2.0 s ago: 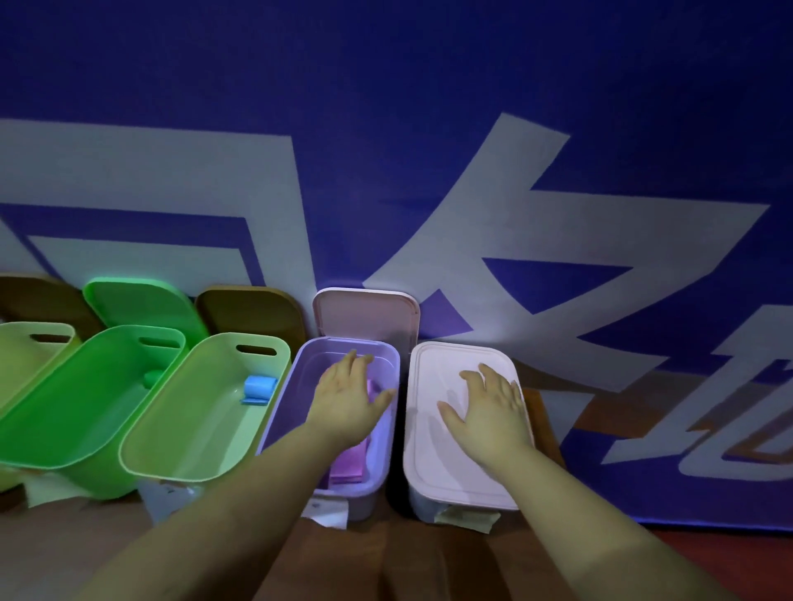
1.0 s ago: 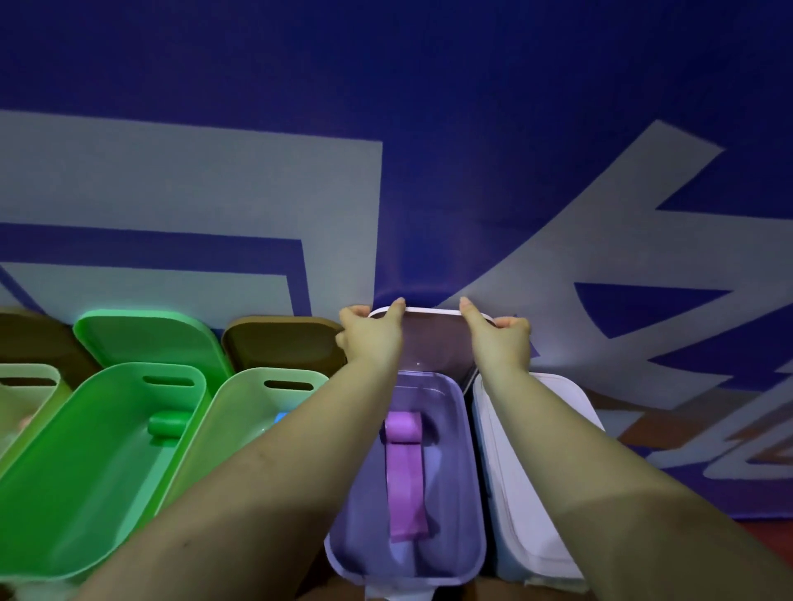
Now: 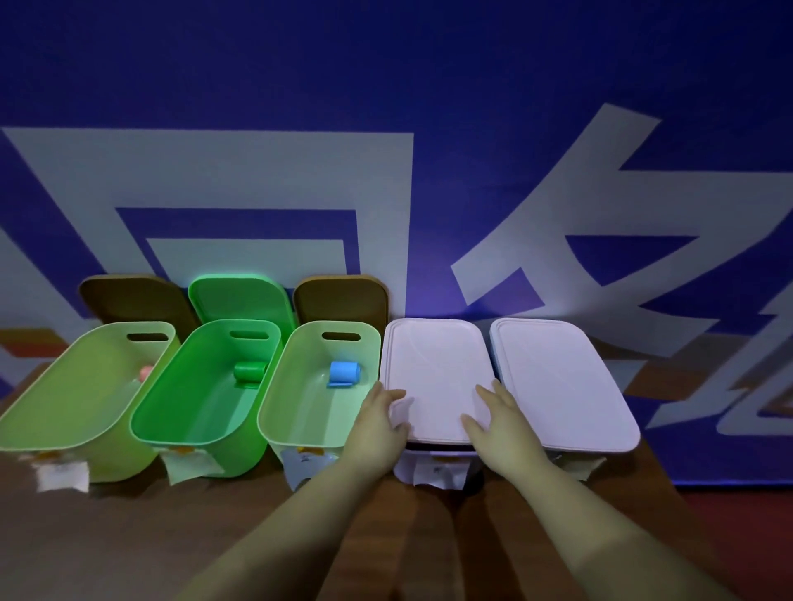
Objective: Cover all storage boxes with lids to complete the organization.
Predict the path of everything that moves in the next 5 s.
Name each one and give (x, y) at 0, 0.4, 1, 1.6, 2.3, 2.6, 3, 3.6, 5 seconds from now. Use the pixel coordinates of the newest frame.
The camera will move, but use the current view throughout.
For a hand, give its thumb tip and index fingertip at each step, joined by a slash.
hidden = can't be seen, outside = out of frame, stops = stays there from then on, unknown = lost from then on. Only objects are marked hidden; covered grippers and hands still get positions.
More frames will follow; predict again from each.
left hand: (404, 422)/(403, 389) (414, 416)/(396, 370) (406, 477)/(391, 427) (408, 422)/(384, 375) (416, 437)/(391, 382) (421, 413)/(393, 382) (426, 358)/(405, 326) (430, 359)/(406, 328) (311, 275)/(294, 284)
right hand: (463, 412)/(477, 381) (456, 413)/(469, 379) (452, 424)/(477, 384) (462, 420)/(487, 377) (469, 427)/(486, 389) (465, 405)/(484, 391) (441, 357)/(458, 328) (438, 359)/(457, 329) (347, 273)/(383, 279)

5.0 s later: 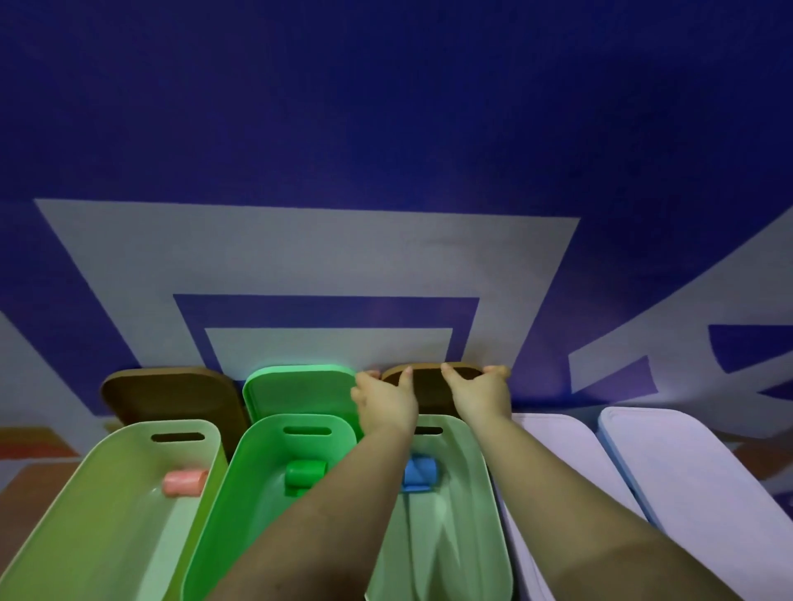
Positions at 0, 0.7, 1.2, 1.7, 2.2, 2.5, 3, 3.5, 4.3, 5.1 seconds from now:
brown plastic lid: (430, 392) (447, 372) (459, 462) (430, 508) (431, 513) (432, 516) (437, 519) (435, 513) stops
left hand: (403, 366)/(376, 373) (401, 312)/(386, 315) (417, 464)/(401, 455) outside/(385, 537) outside/(406, 565) (392, 600)/(392, 553) outside/(388, 521) (401, 523)/(385, 506) (420, 479)/(394, 421) (420, 523)/(396, 491)
right hand: (448, 363)/(484, 367) (490, 310)/(499, 305) (514, 431)/(529, 466) (489, 565)/(494, 519) (491, 574)/(488, 528) (496, 588)/(490, 537) (477, 598)/(489, 518) (469, 525)/(489, 529) (428, 471)/(440, 422) (446, 508)/(452, 446)

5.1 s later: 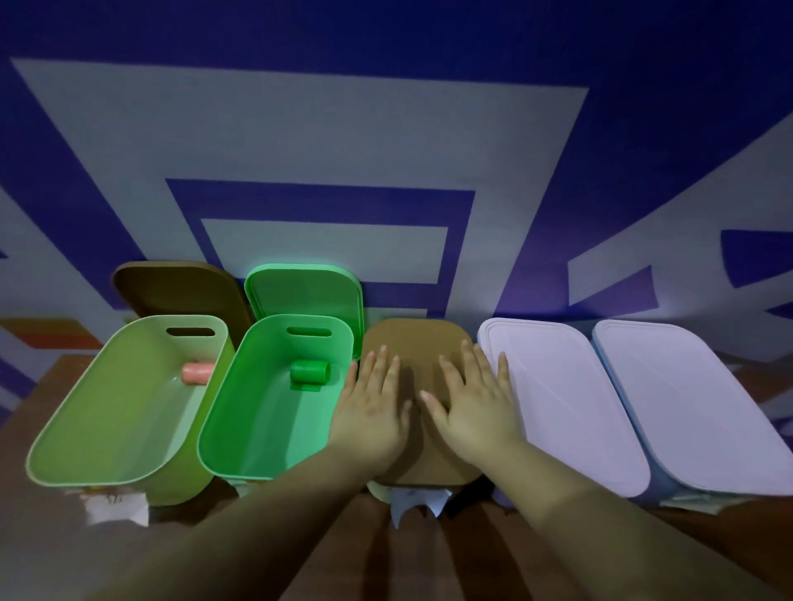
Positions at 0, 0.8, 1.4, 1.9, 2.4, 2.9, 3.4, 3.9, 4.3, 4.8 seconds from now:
green plastic lid: (305, 296) (305, 296) (305, 296) (308, 294) (287, 263) (241, 355) (270, 397) (269, 397) (265, 403) (263, 403)
left hand: (406, 405)/(387, 381) (407, 415)/(373, 380) (261, 283)/(232, 270) (263, 257)/(248, 271) (232, 201)/(213, 214) (183, 346)/(171, 360) (216, 464)/(223, 422) (211, 455)/(227, 413) (211, 458)/(229, 417) (248, 435)/(233, 383)
right hand: (428, 387)/(442, 343) (422, 422)/(435, 358) (293, 281)/(335, 256) (332, 260)/(367, 286) (314, 198)/(363, 217) (282, 347)/(318, 360) (305, 441)/(324, 402) (309, 441)/(327, 402) (304, 450)/(321, 407) (263, 433)/(311, 384)

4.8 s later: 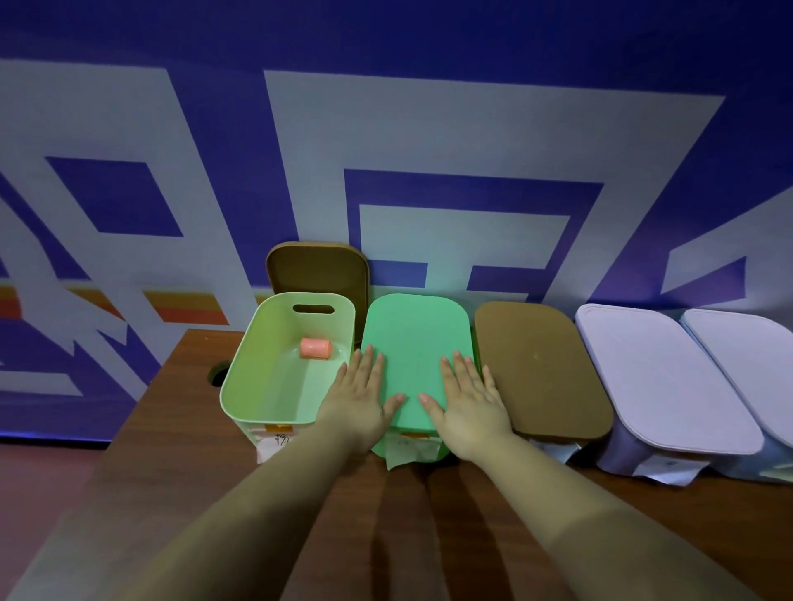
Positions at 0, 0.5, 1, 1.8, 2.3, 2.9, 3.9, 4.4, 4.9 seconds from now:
brown plastic lid: (318, 273) (318, 273) (318, 273) (318, 273) (324, 272) (324, 263) (291, 345) (293, 355) (290, 356)
left hand: (406, 387)/(380, 346) (416, 397)/(386, 349) (400, 320)/(393, 298) (409, 314)/(389, 283) (291, 233)/(260, 249) (301, 217)/(265, 234) (258, 388)/(243, 351) (251, 389)/(233, 350) (250, 396)/(248, 350)
right hand: (419, 386)/(445, 350) (422, 391)/(440, 352) (436, 323)/(437, 309) (413, 312)/(431, 294) (346, 235)/(376, 252) (343, 218)/(378, 239) (296, 374)/(324, 341) (293, 377)/(322, 343) (269, 394)/(317, 346)

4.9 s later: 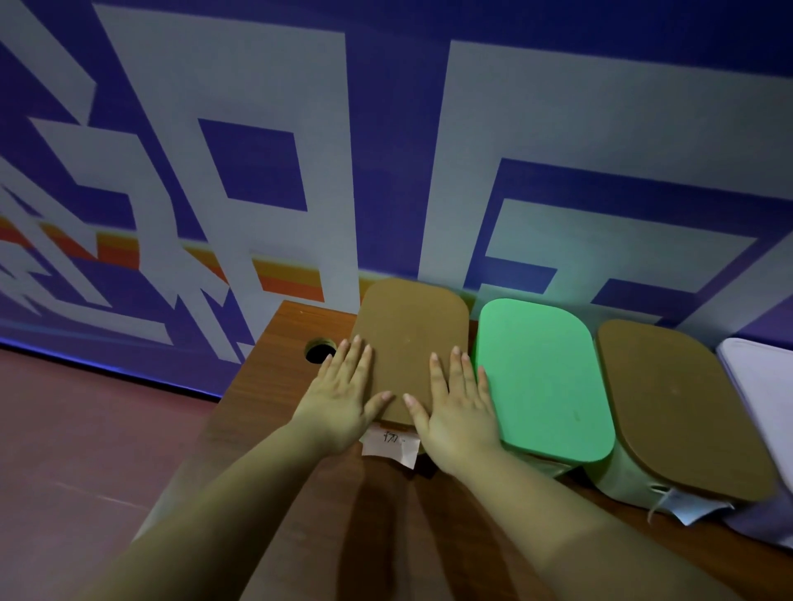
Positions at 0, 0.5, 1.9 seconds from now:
left hand: (389, 393)/(365, 337) (395, 388)/(365, 355) (406, 299)/(396, 269)
right hand: (408, 394)/(438, 344) (407, 387)/(432, 354) (420, 304)/(442, 277)

